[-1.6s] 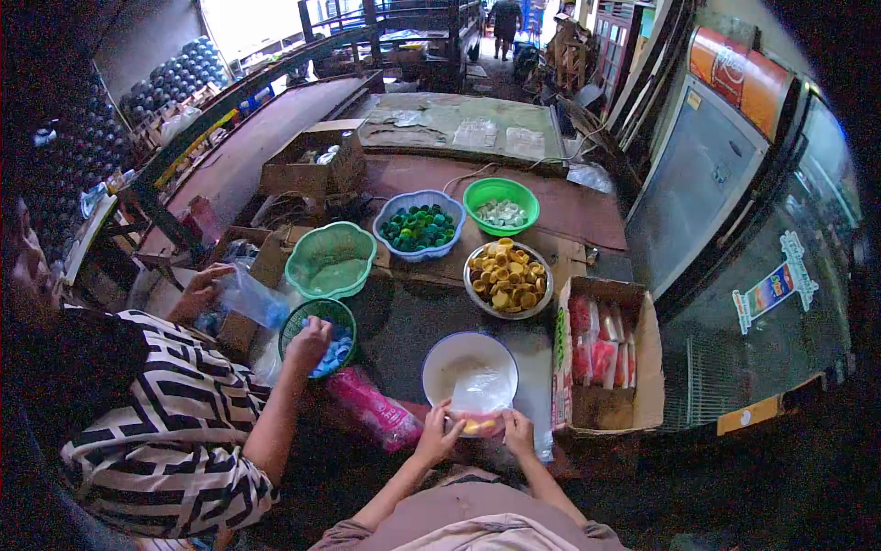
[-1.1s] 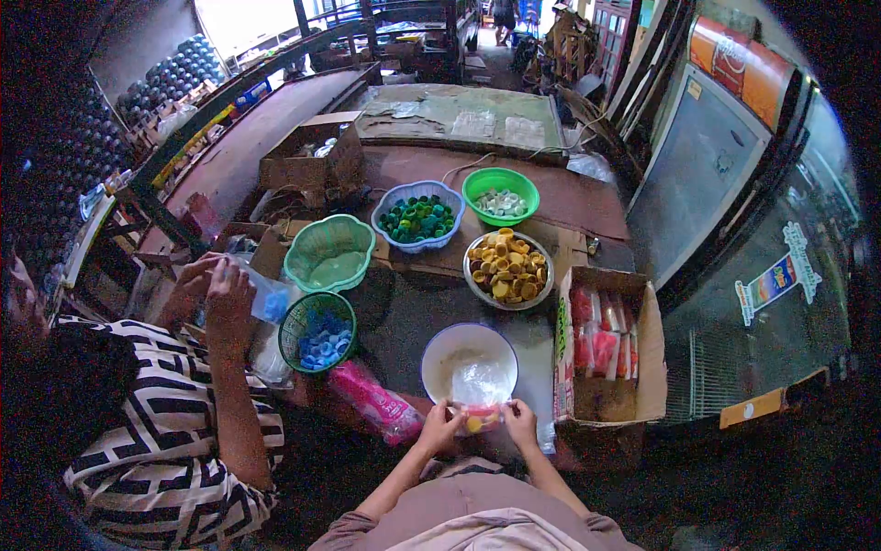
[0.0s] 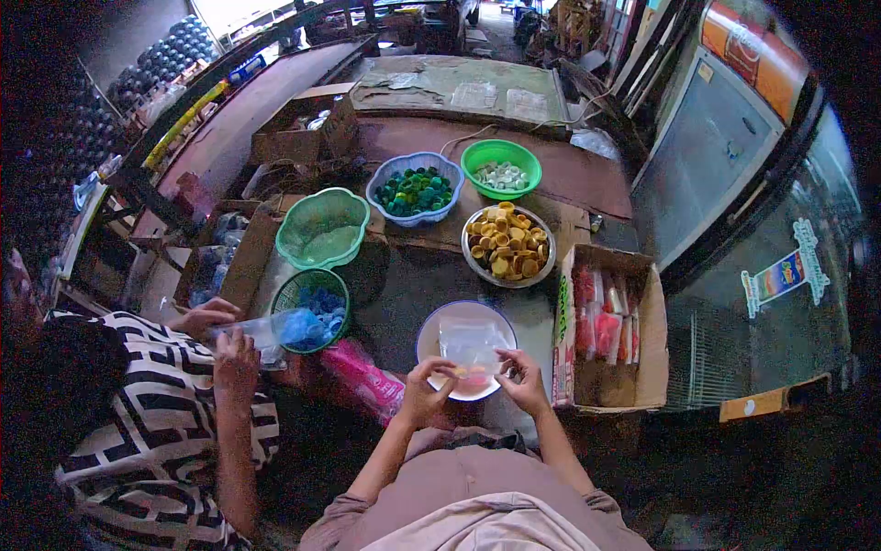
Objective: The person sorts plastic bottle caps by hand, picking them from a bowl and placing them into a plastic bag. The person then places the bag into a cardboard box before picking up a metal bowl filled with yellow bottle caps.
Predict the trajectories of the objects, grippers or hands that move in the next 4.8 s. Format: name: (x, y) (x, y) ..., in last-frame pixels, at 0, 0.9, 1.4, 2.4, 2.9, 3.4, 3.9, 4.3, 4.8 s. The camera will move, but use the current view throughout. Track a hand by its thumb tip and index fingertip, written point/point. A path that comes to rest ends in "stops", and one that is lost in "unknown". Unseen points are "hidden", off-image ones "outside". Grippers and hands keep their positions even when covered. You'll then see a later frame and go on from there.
clear plastic bag of red and yellow caps: (471, 366) (468, 375) (469, 373) (467, 388) stops
left hand: (456, 379)/(451, 361) (440, 362)/(431, 357) (441, 365)/(434, 362) (444, 410)/(445, 401) (436, 408)/(429, 404) (443, 408)/(442, 396) (445, 400)/(441, 390) (448, 390)/(444, 381) (449, 380)/(441, 369)
right hand: (497, 377)/(499, 351) (501, 362)/(506, 347) (502, 361)/(504, 348) (495, 407)/(497, 396) (492, 405)/(495, 403) (495, 403)/(491, 397) (491, 400)/(489, 392) (492, 389)/(489, 384) (483, 392)/(481, 385)

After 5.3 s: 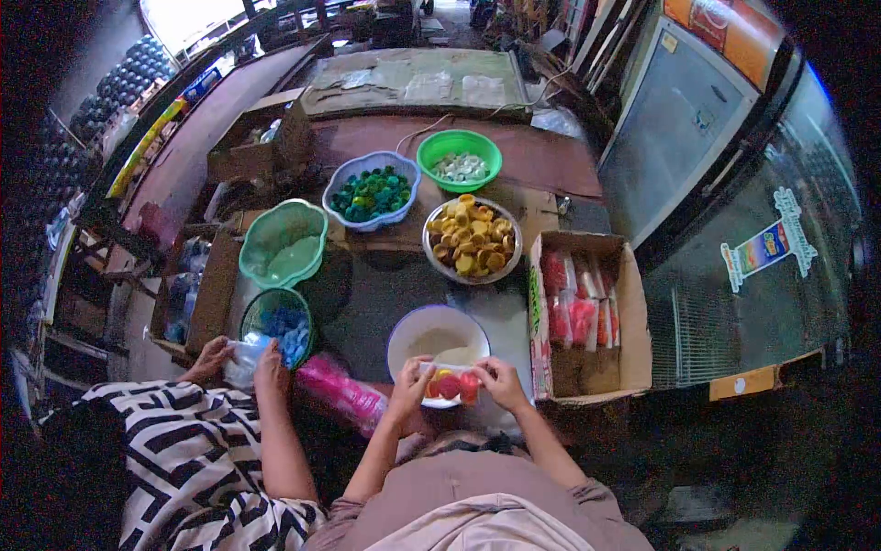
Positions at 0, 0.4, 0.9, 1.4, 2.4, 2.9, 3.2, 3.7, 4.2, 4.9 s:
clear plastic bag of red and yellow caps: (453, 384) (557, 313) (585, 287) (584, 280) stops
white bowl with blue rim: (439, 353) (439, 353) (439, 353) (439, 353) (438, 355) (425, 350) (397, 327) (367, 301) (362, 286) (362, 286)
empty clear plastic bag: (509, 353) (509, 353) (509, 353) (509, 353) (509, 353) (497, 377) (487, 366) (495, 366) (496, 360) (499, 354)
left hand: (433, 369)/(431, 363) (431, 361)/(438, 366) (418, 354)/(423, 356) (416, 352)/(417, 352) (405, 390)/(382, 380) (407, 387)/(388, 377) (383, 369)/(361, 365) (374, 346)/(355, 351) (414, 325)/(403, 320) (453, 266)/(442, 261)
right hand: (476, 370)/(475, 368) (581, 316)/(579, 314) (598, 282)/(597, 285) (594, 283)/(597, 290) (504, 410)/(519, 377) (512, 400)/(521, 381) (519, 397)/(522, 385) (546, 385)/(542, 378) (550, 362)/(543, 354) (524, 366)/(519, 357)

